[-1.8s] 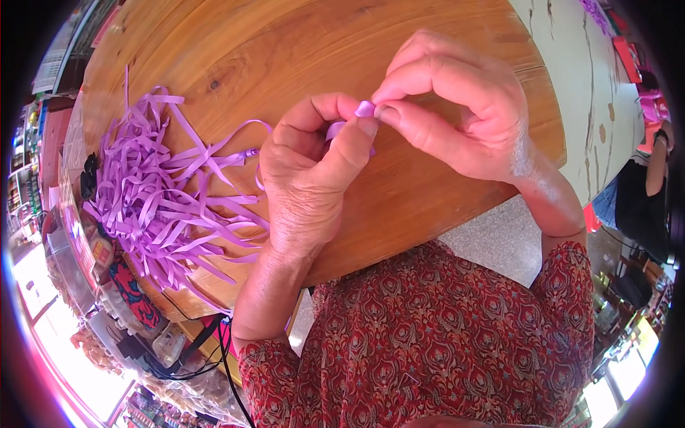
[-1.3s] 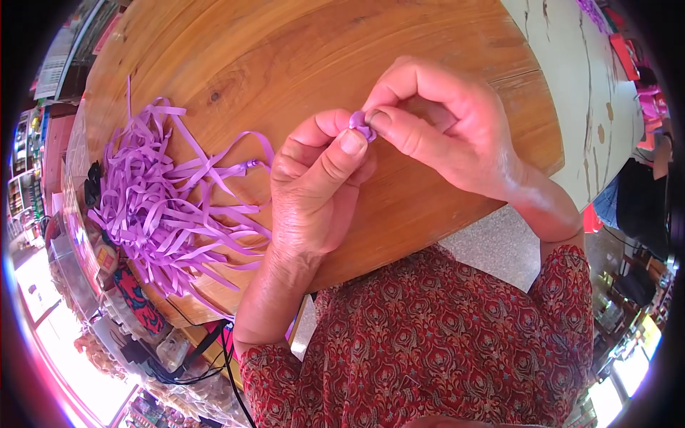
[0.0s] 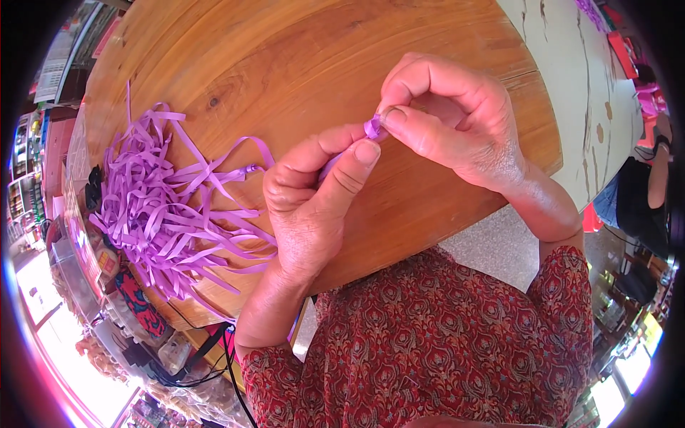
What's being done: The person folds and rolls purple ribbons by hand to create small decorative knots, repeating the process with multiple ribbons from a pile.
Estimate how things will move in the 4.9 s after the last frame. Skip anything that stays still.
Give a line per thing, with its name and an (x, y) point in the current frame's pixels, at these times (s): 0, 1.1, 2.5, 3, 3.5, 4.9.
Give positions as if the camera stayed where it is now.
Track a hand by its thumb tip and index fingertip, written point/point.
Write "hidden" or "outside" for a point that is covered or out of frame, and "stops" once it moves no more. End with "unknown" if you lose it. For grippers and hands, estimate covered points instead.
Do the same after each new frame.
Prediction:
purple ribbon with clasp: (374, 128) (391, 144) (378, 151) (362, 114) (345, 93) (338, 185)
left hand: (366, 151)/(366, 130) (373, 159)/(369, 154) (299, 207)/(290, 188) (171, 240)/(178, 234) (156, 231)/(151, 213) (306, 174)/(272, 119)
right hand: (395, 121)/(390, 112) (420, 147)/(411, 118) (490, 119)/(488, 96) (628, 66)/(623, 59) (618, 52)/(614, 40) (350, 150)/(322, 135)

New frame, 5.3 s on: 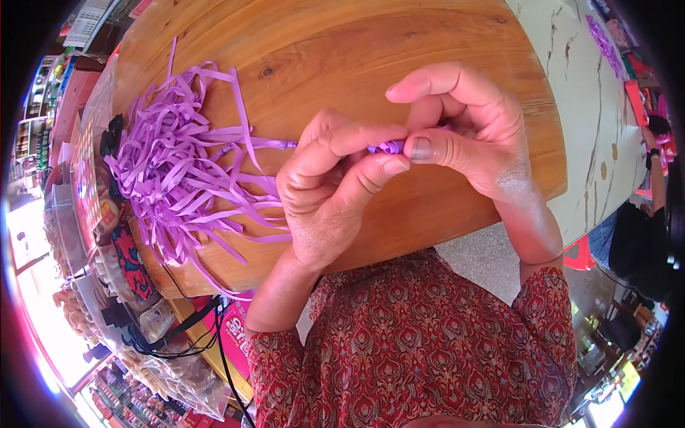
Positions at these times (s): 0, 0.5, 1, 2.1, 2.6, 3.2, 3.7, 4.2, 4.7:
purple ribbon with clasp: (391, 148) (373, 151) (383, 161) (382, 136) (381, 144) (391, 153) (387, 152) (395, 163) (394, 153)
left hand: (403, 165)/(397, 135) (378, 160)/(373, 140) (361, 154)/(354, 117) (365, 145)/(365, 134) (370, 149)/(370, 139) (386, 165)/(380, 145) (384, 164)/(380, 140) (392, 171)/(387, 153) (392, 169)/(388, 149)
right hand: (406, 147)/(393, 91) (398, 158)/(395, 119) (412, 145)/(402, 111) (412, 137)/(395, 118) (405, 154)/(395, 129) (402, 163)/(395, 134) (410, 162)/(402, 135) (416, 177)/(406, 143) (408, 165)/(392, 130)

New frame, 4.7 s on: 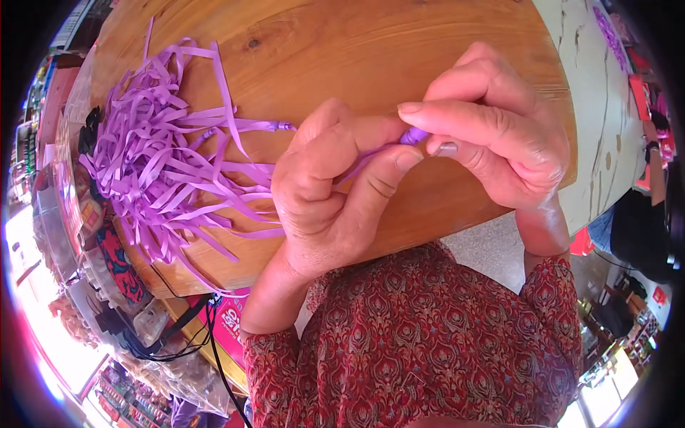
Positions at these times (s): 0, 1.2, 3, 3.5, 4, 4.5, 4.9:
purple ribbon with clasp: (414, 136) (403, 117) (437, 196) (417, 159) (410, 137) (407, 172) (415, 131)
left hand: (410, 155)/(406, 131) (412, 140)/(412, 98) (423, 173)/(431, 139) (410, 159)/(421, 145) (396, 148)/(400, 128) (390, 144)/(395, 126) (400, 145)/(402, 128)
right hand: (433, 152)/(416, 108) (438, 107)/(415, 55) (474, 162)/(491, 128) (428, 165)/(434, 133) (424, 149)/(418, 121) (434, 132)/(434, 109) (429, 143)/(429, 121)

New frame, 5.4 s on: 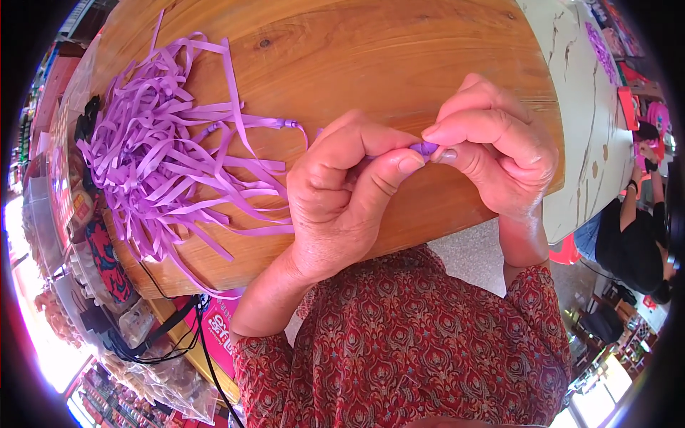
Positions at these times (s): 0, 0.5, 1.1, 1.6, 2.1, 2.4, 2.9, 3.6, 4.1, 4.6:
purple ribbon with clasp: (424, 149) (419, 147) (409, 132) (428, 155) (431, 166) (426, 156) (416, 147) (442, 203) (439, 200) (423, 157)
left hand: (411, 156)/(410, 149) (407, 148)/(409, 152) (387, 129)/(396, 128) (424, 163)/(418, 163) (428, 176)/(421, 174) (418, 168)/(413, 169) (406, 160)/(402, 155) (422, 211)/(423, 195) (414, 211)/(428, 193) (426, 177)/(417, 148)
right hand: (432, 155)/(435, 131) (423, 158)/(429, 135) (417, 145)/(411, 105) (435, 164)/(439, 130) (438, 187)/(438, 147) (434, 179)/(432, 137) (428, 176)/(429, 119) (463, 215)/(459, 187) (449, 221)/(454, 204) (449, 194)/(440, 150)

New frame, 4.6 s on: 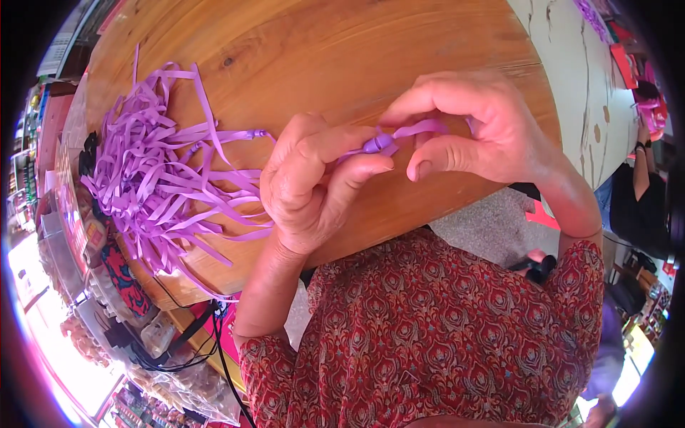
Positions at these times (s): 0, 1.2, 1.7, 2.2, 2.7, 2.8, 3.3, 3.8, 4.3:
purple ribbon with clasp: (378, 143) (380, 134) (384, 134) (378, 150) (378, 182) (368, 129) (372, 136) (395, 104) (438, 151)
left hand: (388, 163)/(368, 136) (377, 152)/(368, 127) (391, 151)/(376, 135) (382, 168)/(369, 146) (376, 200)/(363, 175) (377, 201)/(363, 178) (385, 198)/(372, 182) (273, 146)/(235, 91) (242, 104)/(243, 88)
right hand: (409, 178)/(396, 133) (390, 140)/(401, 128) (396, 140)/(401, 137) (387, 157)/(403, 156) (377, 195)/(388, 188) (375, 197)/(387, 191) (382, 183)/(394, 197) (439, 125)/(427, 119) (473, 188)/(469, 156)

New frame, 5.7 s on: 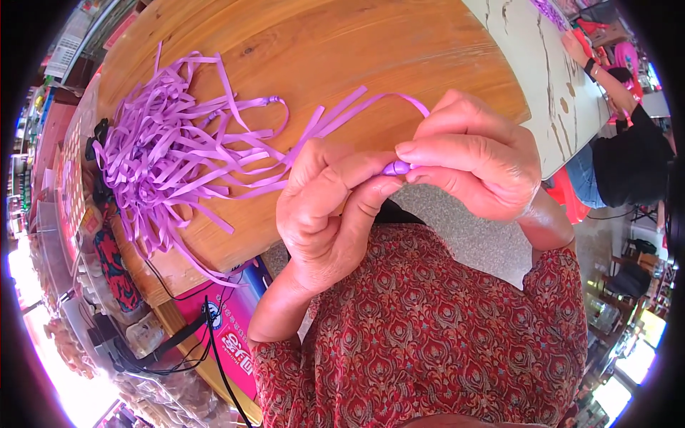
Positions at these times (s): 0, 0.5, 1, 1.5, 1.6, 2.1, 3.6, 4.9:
purple ribbon with clasp: (397, 168) (394, 176) (414, 187) (365, 117) (363, 117) (389, 149) hidden hidden
purple ribbon with clasp: (272, 100) (272, 100) (272, 100) (272, 100) (272, 100) (272, 100) (272, 100) (286, 59)
left hand: (398, 180)/(390, 160) (391, 186)/(384, 171) (414, 199)/(404, 180) (400, 212)/(404, 182) (397, 201)/(399, 174) (388, 158)/(380, 149) (228, 110)/(225, 101) (281, 80)/(273, 68)
right hand: (412, 184)/(405, 147) (399, 180)/(406, 157) (407, 196)/(420, 165) (417, 184)/(430, 179) (411, 170)/(423, 173) (438, 103)/(407, 151) unknown

